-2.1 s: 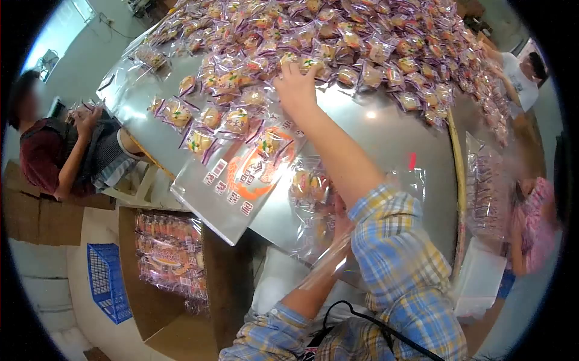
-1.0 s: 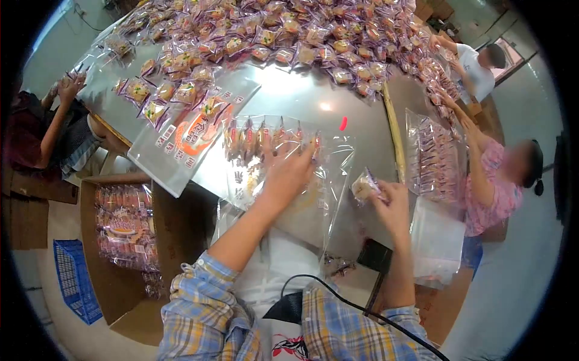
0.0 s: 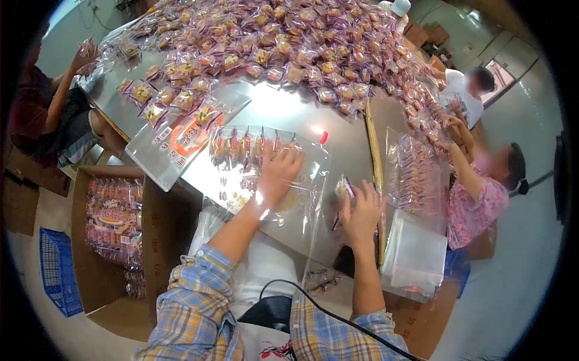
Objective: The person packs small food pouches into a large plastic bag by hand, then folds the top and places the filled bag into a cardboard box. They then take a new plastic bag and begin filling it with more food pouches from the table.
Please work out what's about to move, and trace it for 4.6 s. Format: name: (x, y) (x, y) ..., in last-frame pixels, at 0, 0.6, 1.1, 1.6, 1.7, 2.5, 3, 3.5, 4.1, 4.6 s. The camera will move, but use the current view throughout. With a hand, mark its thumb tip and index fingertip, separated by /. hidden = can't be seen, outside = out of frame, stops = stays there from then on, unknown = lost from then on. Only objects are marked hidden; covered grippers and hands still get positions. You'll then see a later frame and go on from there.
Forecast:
large clear plastic bag with a row of pouches: (264, 179) (262, 180) (261, 178) (263, 179) (262, 179) (261, 179) (260, 181) (260, 180) (254, 186) (251, 184)
small purple-edged food pouch: (345, 190) (276, 233) (284, 205) (299, 186) (301, 182) (306, 174) (303, 166) hidden hidden hidden
small purple-edged food pouch: hidden (347, 219) (347, 219) (347, 219) (347, 219) (347, 219) (347, 219) (347, 219) (347, 219) (350, 280)
left hand: (293, 166)/(300, 153) (292, 169)/(298, 157) (290, 162)/(293, 156) (290, 173)/(294, 153) (288, 173)/(293, 156) (293, 183)/(299, 165) (292, 172)/(302, 156) (300, 183)/(305, 169) (295, 172)/(298, 161) (291, 174)/(295, 163)
right hand: (347, 197)/(355, 187) (290, 226)/(272, 222) (294, 194)/(297, 189) (295, 182)/(306, 173) (297, 178)/(313, 169) (301, 172)/(311, 164) (294, 167)/(305, 155) (331, 207)/(341, 205) (342, 224)/(366, 198) (341, 297)/(342, 273)

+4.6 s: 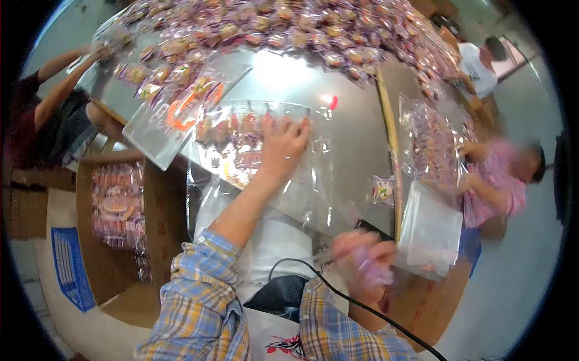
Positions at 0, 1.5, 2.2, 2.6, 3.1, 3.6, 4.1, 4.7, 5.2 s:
small purple-edged food pouch: (366, 263) (313, 154) (312, 143) (315, 130) (318, 134) stops
small purple-edged food pouch: (384, 190) (384, 190) (384, 190) (384, 190) (384, 190) (384, 190) (382, 186) (378, 184) (395, 188)
left hand: (299, 142)/(302, 130) (302, 163)/(312, 140) (309, 153)/(314, 137) (309, 141)/(315, 127) (311, 147)/(316, 127) (291, 152)/(298, 127) (290, 144)/(295, 122) (299, 142)/(306, 126) (287, 145)/(285, 123)
right hand: (356, 283)/(358, 254) (311, 155)/(318, 141) (331, 195)/(333, 195) (327, 201)/(329, 201) (327, 209)/(334, 200) (354, 211)/(357, 202) (369, 194)/(378, 178) (369, 195)/(370, 186) (403, 203)/(405, 195)

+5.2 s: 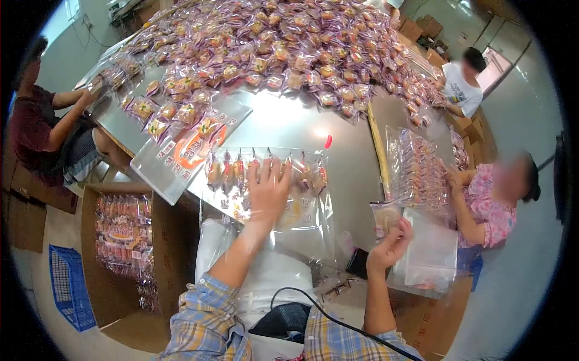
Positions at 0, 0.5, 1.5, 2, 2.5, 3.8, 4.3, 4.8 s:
small purple-edged food pouch: (386, 218) (297, 250) (302, 244) (299, 257) (298, 244) (290, 180) (283, 176) (288, 169)
left hand: (287, 184)/(285, 165) (280, 182)/(284, 160) (293, 190)/(285, 167) (277, 198)/(271, 174) (272, 190)/(267, 167) (267, 180)/(263, 168) (267, 179)/(261, 165) (276, 182)/(277, 162)
right hand: (394, 230)/(396, 223) (295, 263)/(305, 246) (295, 255)/(318, 226) (304, 273)/(319, 228) (286, 251)/(303, 233) (284, 177)/(295, 165) (277, 182)/(283, 165) (296, 178)/(297, 157)

